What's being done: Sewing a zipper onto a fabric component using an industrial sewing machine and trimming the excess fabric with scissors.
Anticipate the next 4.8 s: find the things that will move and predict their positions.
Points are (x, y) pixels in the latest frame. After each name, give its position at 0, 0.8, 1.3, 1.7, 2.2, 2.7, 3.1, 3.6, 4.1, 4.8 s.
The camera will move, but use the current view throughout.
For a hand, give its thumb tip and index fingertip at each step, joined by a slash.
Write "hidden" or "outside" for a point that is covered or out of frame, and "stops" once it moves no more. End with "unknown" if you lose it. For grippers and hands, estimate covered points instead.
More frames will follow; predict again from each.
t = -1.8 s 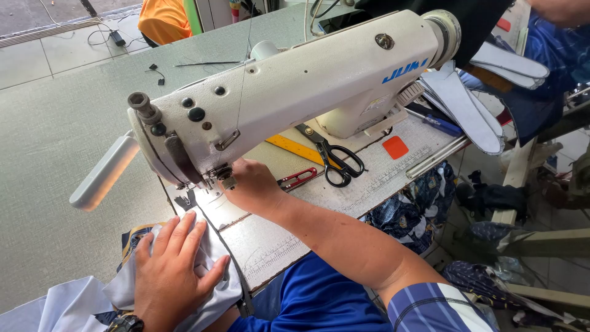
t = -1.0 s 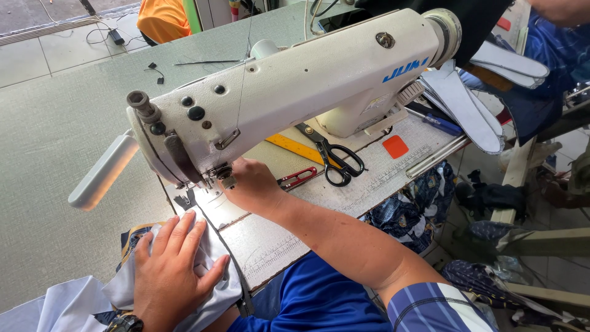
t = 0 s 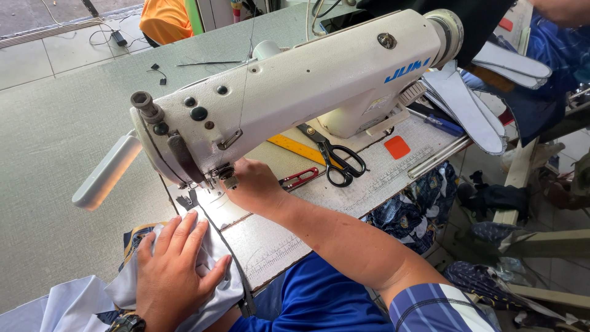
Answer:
light grey patterned garment with black zipper: (131, 288) (88, 318) (84, 311) (84, 308) (81, 306) (85, 305) (87, 313) (87, 307) stops
left hand: (228, 260)/(204, 223) (220, 250)/(197, 218) (225, 243)/(205, 207) (222, 239)/(205, 204) (218, 235)/(200, 199) (222, 237)/(202, 201) (233, 258)/(216, 218) (226, 243)/(207, 205) (234, 252)/(213, 211) (234, 251)/(210, 208)
right hand: (225, 176)/(230, 179) (218, 197)/(220, 192) (224, 198)/(225, 193) (245, 202)/(246, 198) (247, 205)/(247, 200) (249, 201)/(249, 194) (251, 204)/(250, 197) (213, 200)/(213, 189) (215, 192)/(220, 185) (226, 194)/(227, 193)

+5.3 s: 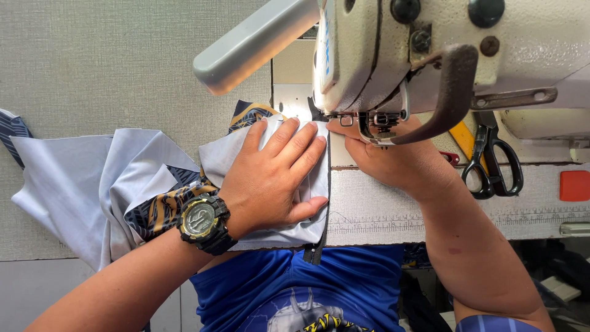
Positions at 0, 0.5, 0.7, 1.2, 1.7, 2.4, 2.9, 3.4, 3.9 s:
light grey patterned garment with black zipper: (166, 186) (166, 183) (165, 183) (166, 179) (164, 180) (163, 181) (168, 185) (165, 177) (183, 181)
left hand: (325, 203)/(322, 140) (323, 196)/(320, 134) (323, 193)/(320, 130) (323, 190)/(320, 126) (322, 189)/(318, 125) (322, 188)/(317, 126) (323, 180)/(319, 131) (318, 169)/(308, 116) (312, 226)/(319, 192)
right hand: (343, 127)/(331, 121) (355, 113)/(361, 134) (353, 110)/(360, 127) (364, 113)/(365, 129) (351, 119)/(326, 110) (351, 124)/(356, 127) (339, 174)/(327, 158) (336, 158)/(324, 139) (340, 208)/(335, 197)

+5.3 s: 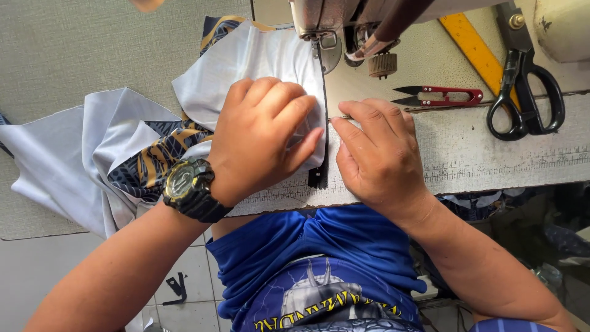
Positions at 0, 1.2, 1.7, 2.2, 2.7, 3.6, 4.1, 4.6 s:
light grey patterned garment with black zipper: (171, 131) (162, 134) (151, 126) (162, 122) (191, 117) (191, 105) stops
left hand: (322, 129)/(309, 107) (313, 120)/(314, 115) (306, 112)/(298, 89) (308, 131)/(309, 119) (191, 139)/(183, 130) (311, 122)/(316, 114) (315, 127)/(318, 123) (316, 123)/(316, 121)
right hand: (348, 136)/(335, 122) (337, 145)/(324, 123) (336, 114)/(318, 88) (322, 151)/(321, 137) (325, 152)/(324, 137) stops

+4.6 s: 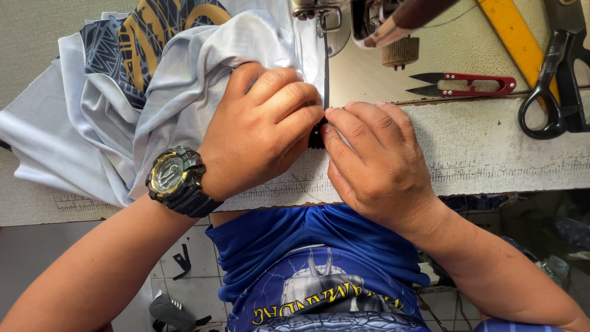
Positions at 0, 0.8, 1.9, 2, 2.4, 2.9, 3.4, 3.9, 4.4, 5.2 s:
light grey patterned garment with black zipper: (171, 92) (162, 98) (164, 95) (162, 96) (161, 97) (143, 84) (150, 78) (155, 78) stops
left hand: (317, 116)/(318, 113) (310, 119)/(305, 122) (312, 113)/(300, 122) (319, 103)/(314, 88) (320, 106)/(312, 80) (314, 80)/(303, 42) (311, 73)/(298, 79) (310, 70)/(300, 85) (319, 74)/(313, 72) (321, 78)/(316, 69)
right hand: (332, 148)/(326, 128) (329, 147)/(323, 131) (326, 150)/(324, 132) (328, 150)/(328, 139) (334, 145)/(331, 134) (328, 107)/(326, 98) (337, 103)/(327, 92) (334, 104)/(328, 93) (338, 104)/(330, 89) (333, 105)/(330, 94)

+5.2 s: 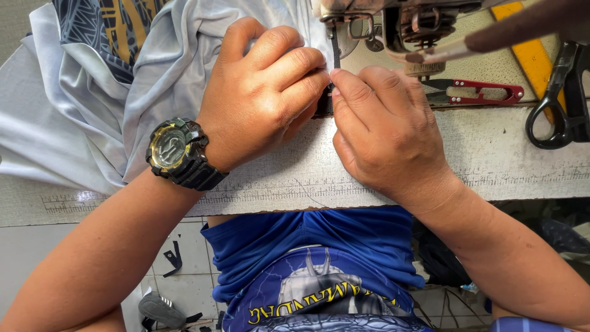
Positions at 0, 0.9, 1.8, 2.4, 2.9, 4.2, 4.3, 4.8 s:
light grey patterned garment with black zipper: (159, 76) (139, 80) (146, 72) (138, 72) (134, 74) (145, 73) (144, 74) (135, 74)
left hand: (331, 82)/(326, 72) (325, 70)/(315, 64) (318, 50)/(317, 55) (314, 46)/(313, 50) (315, 51)/(313, 51) (311, 45)/(313, 44) (314, 46)/(314, 44) (313, 47)/(314, 36)
right hand: (341, 109)/(338, 98) (337, 95)/(337, 92) (346, 81)/(339, 73) (420, 81)/(439, 99) (371, 76)/(337, 48) (363, 84)/(337, 58) (360, 83)/(337, 59) (360, 84)/(334, 52)

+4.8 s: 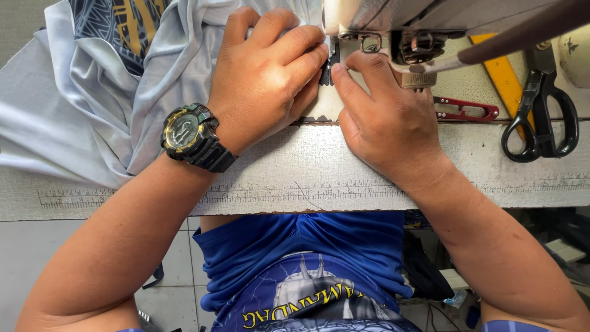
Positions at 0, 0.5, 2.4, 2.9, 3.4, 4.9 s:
light grey patterned garment with black zipper: (159, 74) (157, 71) (119, 68) (42, 88) (49, 144) (76, 166)
red thread snips: (463, 110) (463, 110) (463, 110) (463, 110) (413, 118) (189, 30)
left hand: (322, 60)/(323, 51) (320, 61)/(323, 49) (307, 59)/outside (223, 28)/outside (233, 162)/(220, 106) (241, 217)/(238, 175)

